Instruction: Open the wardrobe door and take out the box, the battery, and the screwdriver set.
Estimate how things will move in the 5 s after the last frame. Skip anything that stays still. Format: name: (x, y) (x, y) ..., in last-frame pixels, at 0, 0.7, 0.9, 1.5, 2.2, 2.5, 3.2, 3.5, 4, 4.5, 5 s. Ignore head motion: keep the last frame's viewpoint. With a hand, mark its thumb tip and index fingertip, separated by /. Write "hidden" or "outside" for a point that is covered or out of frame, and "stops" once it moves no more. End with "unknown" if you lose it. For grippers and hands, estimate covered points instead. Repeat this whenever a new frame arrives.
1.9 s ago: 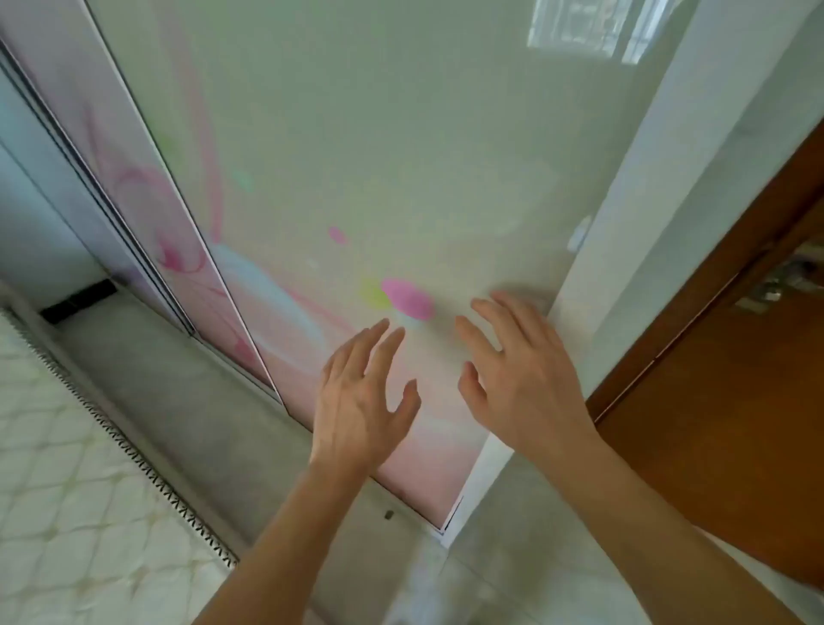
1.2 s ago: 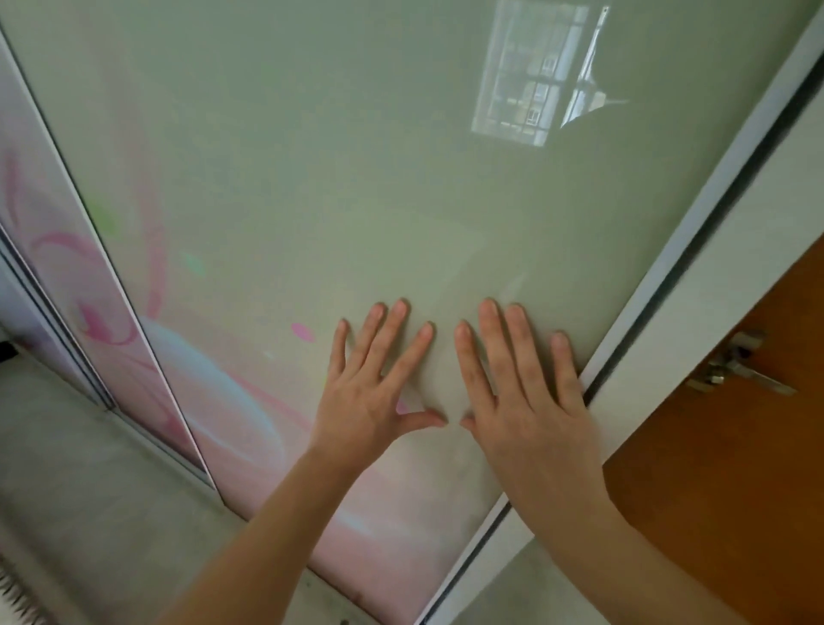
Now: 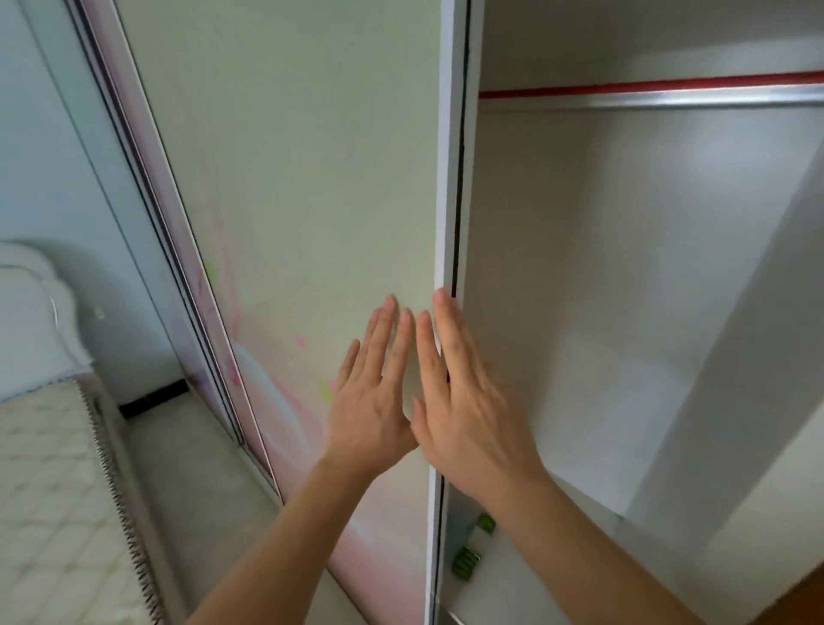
green and pink sliding wardrobe door: (328, 245) (270, 233) (250, 226) (190, 208) (227, 533) stops
black screwdriver set case sleeve: hidden (417, 506) (417, 506) (417, 506) (417, 506) (417, 506) (417, 506) (417, 506) (417, 506) (418, 512) (447, 526)
left hand: (425, 386)/(402, 316) (355, 348)/(321, 282) (332, 332)/(300, 271) (262, 280)/(236, 241) (249, 292)/(221, 251) (317, 379)/(317, 342) (395, 483)/(400, 462) (406, 463)/(410, 448) (422, 505)/(412, 489) (426, 518)/(413, 496) (454, 535)/(444, 516)
right hand: (425, 385)/(438, 314) (340, 336)/(357, 268) (313, 319)/(329, 257) (245, 275)/(253, 226) (257, 287)/(256, 246) (353, 375)/(361, 341) (453, 520)/(475, 505) (453, 510)/(474, 498) (458, 549)/(473, 546) (465, 552)/(478, 566) (466, 547)/(476, 563)

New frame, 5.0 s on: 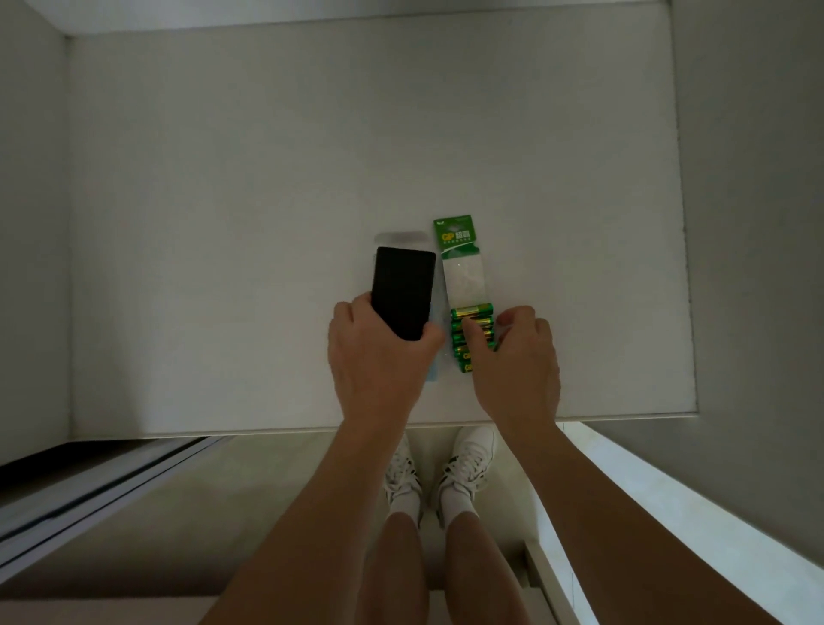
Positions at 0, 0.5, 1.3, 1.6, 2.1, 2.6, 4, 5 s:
black screwdriver set case sleeve: (400, 307) (409, 316) (428, 314) (433, 315) (441, 316) (454, 301) hidden hidden
light blue cardboard box: (430, 338) (430, 338) (434, 245) (437, 245) (420, 289) (470, 217) hidden hidden
green battery pack: (465, 292) (465, 291) (477, 289) (481, 288) (486, 287) (524, 281) hidden hidden
left hand: (435, 324)/(384, 301) (424, 318)/(385, 311) (440, 322)/(397, 307) (448, 323)/(402, 308) (458, 328)/(433, 316) (460, 313)/(450, 301) unknown
right hand: (468, 319)/(499, 324) (475, 311)/(493, 314) (478, 301)/(499, 314) (498, 290)/(495, 315) (483, 300)/(494, 319) (528, 293)/(522, 318) unknown

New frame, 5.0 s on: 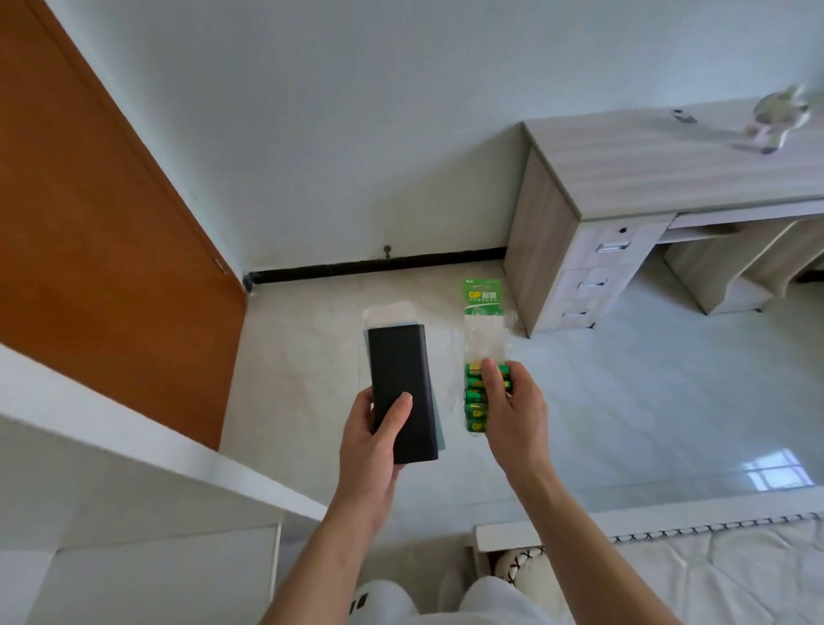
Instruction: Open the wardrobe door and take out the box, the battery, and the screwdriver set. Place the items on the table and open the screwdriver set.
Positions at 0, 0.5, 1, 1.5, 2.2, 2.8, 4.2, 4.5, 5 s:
black screwdriver set case sleeve: (403, 390) (494, 291) (512, 215) (605, 188) (809, 144) outside (775, 93) (754, 112) (714, 142)
light blue cardboard box: (390, 317) (522, 181) (528, 89) (651, 61) outside outside outside outside (769, 52)
green battery pack: (487, 354) (546, 300) (560, 234) (648, 207) outside outside (803, 80) (777, 107) (736, 139)
left hand: (413, 402)/(405, 387) (502, 295)/(493, 291) (513, 216)/(513, 215) (607, 189)/(606, 190) (816, 143)/(804, 150) outside (785, 89)/(767, 98) (765, 110)/(749, 116) (721, 141)/(710, 145)
right hand: (490, 361)/(488, 390) (547, 299)/(538, 322) (557, 232)/(545, 247) (647, 203)/(634, 215) outside outside (804, 84)/(811, 89) (784, 105)/(783, 116) (740, 137)/(741, 147)

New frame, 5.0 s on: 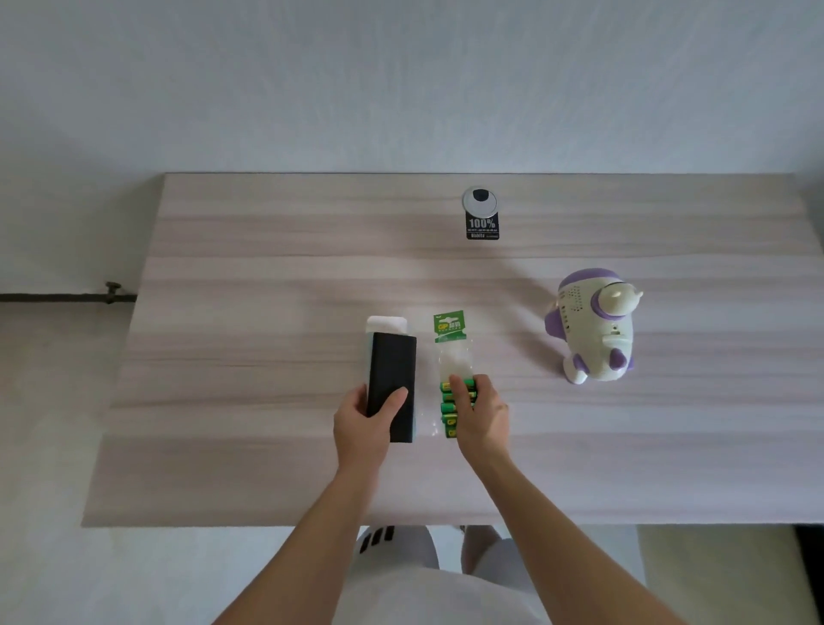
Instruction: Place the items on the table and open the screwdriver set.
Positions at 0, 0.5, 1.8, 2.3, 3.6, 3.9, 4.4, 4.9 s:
black screwdriver set case sleeve: (391, 385) (388, 387) (331, 393) (320, 396) (321, 392) (390, 393) (490, 405) (509, 425)
light blue cardboard box: (384, 329) (370, 368) (381, 365) stops
green battery pack: (455, 372) (446, 373) (443, 378) (438, 368) (439, 375) stops
black screwdriver bit tray: hidden hidden hidden hidden hidden (382, 302) (472, 298) (472, 306)
left hand: (401, 391)/(387, 387) (401, 395)/(368, 390) (326, 400)/(318, 394) (319, 405)/(303, 398) (329, 372)/(343, 390) (393, 371)/(399, 381) (463, 355)/(477, 373) (480, 351)/(490, 361)
right hand: (456, 375)/(460, 391) (444, 378)/(453, 395) (452, 389)/(472, 390) (413, 398)/(423, 396) (353, 387)/(363, 412) (409, 367)/(418, 408) (480, 339)/(480, 385) (487, 350)/(492, 386)

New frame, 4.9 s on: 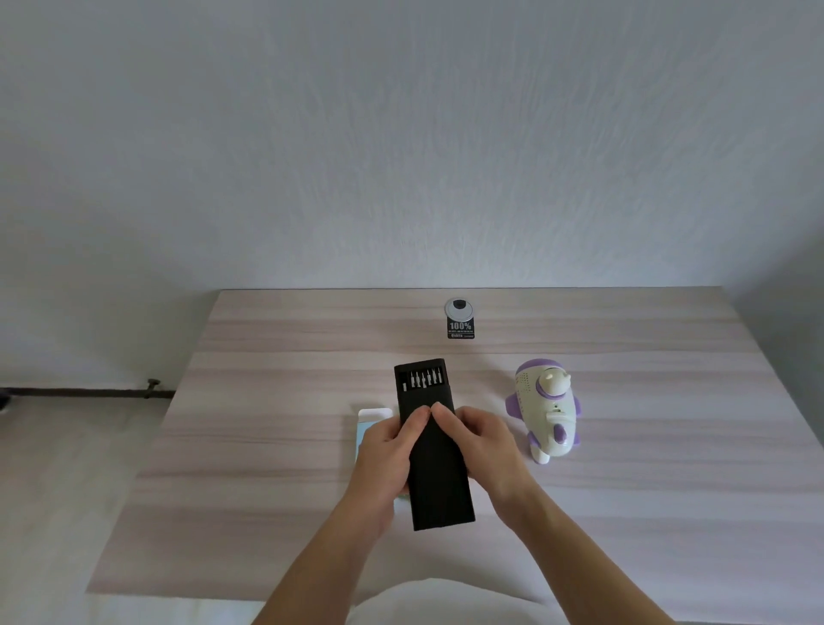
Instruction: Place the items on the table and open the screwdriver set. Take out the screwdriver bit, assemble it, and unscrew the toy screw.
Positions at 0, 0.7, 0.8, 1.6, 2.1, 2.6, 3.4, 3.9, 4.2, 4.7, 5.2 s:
black screwdriver set case sleeve: (435, 457) (443, 476) (440, 479) (444, 507) (389, 510) (288, 497) (298, 458) stops
black screwdriver bit tray: (421, 376) (420, 382) (417, 384) (400, 406) (319, 440) (182, 439) (197, 467) (229, 455) (299, 426) (381, 425) (385, 431)
silver screwdriver handle: (404, 387) (404, 393) (400, 395) (383, 422) (309, 460) (163, 446) (181, 462) (212, 447) (280, 417) (362, 414) (366, 421)
left hand: (426, 409)/(437, 420) (419, 422)/(428, 431) (412, 414)/(426, 428) (407, 434)/(418, 429) (336, 461)/(346, 455) (184, 435)/(191, 431) (196, 468)/(204, 458) (226, 458)/(234, 449) (296, 428)/(303, 417) (372, 422)/(387, 413) (377, 426)/(393, 423)
right hand: (431, 409)/(439, 441) (433, 413)/(433, 432) (431, 422)/(427, 431) (423, 471)/(431, 452) (385, 528)/(396, 517) (273, 510)/(292, 503) (291, 462)/(312, 455) (301, 446)/(303, 446) (331, 420)/(326, 419) (383, 400)/(400, 366) (389, 385)/(372, 378)

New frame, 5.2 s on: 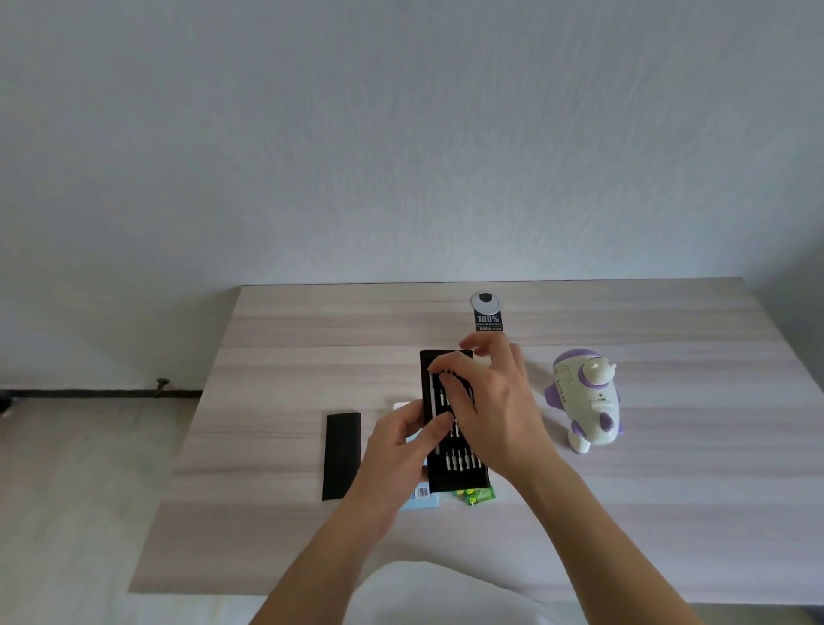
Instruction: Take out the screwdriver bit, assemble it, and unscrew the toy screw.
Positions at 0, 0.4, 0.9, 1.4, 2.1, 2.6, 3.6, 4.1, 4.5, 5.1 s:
black screwdriver bit tray: (453, 420) (447, 421) (430, 418) (431, 392) (431, 403) (440, 417) (423, 416) stops
silver screwdriver handle: (433, 410) (426, 410) (413, 428) (419, 426) (428, 423) (408, 444) (383, 453) stops
left hand: (444, 415)/(459, 412) (440, 415)/(452, 410) (422, 419)/(426, 405) (410, 373)/(434, 374) (414, 372)/(449, 382) (411, 396)/(431, 398) (407, 428)/(414, 411) (415, 431)/(421, 413) stops
right hand: (455, 374)/(437, 368) (442, 368)/(427, 370) (436, 377)/(440, 358) (429, 400)/(434, 387) (419, 408)/(439, 376) (450, 409)/(432, 404) (437, 393)/(421, 384) (442, 394)/(429, 388) (432, 399)/(426, 395) (427, 399)/(428, 401)

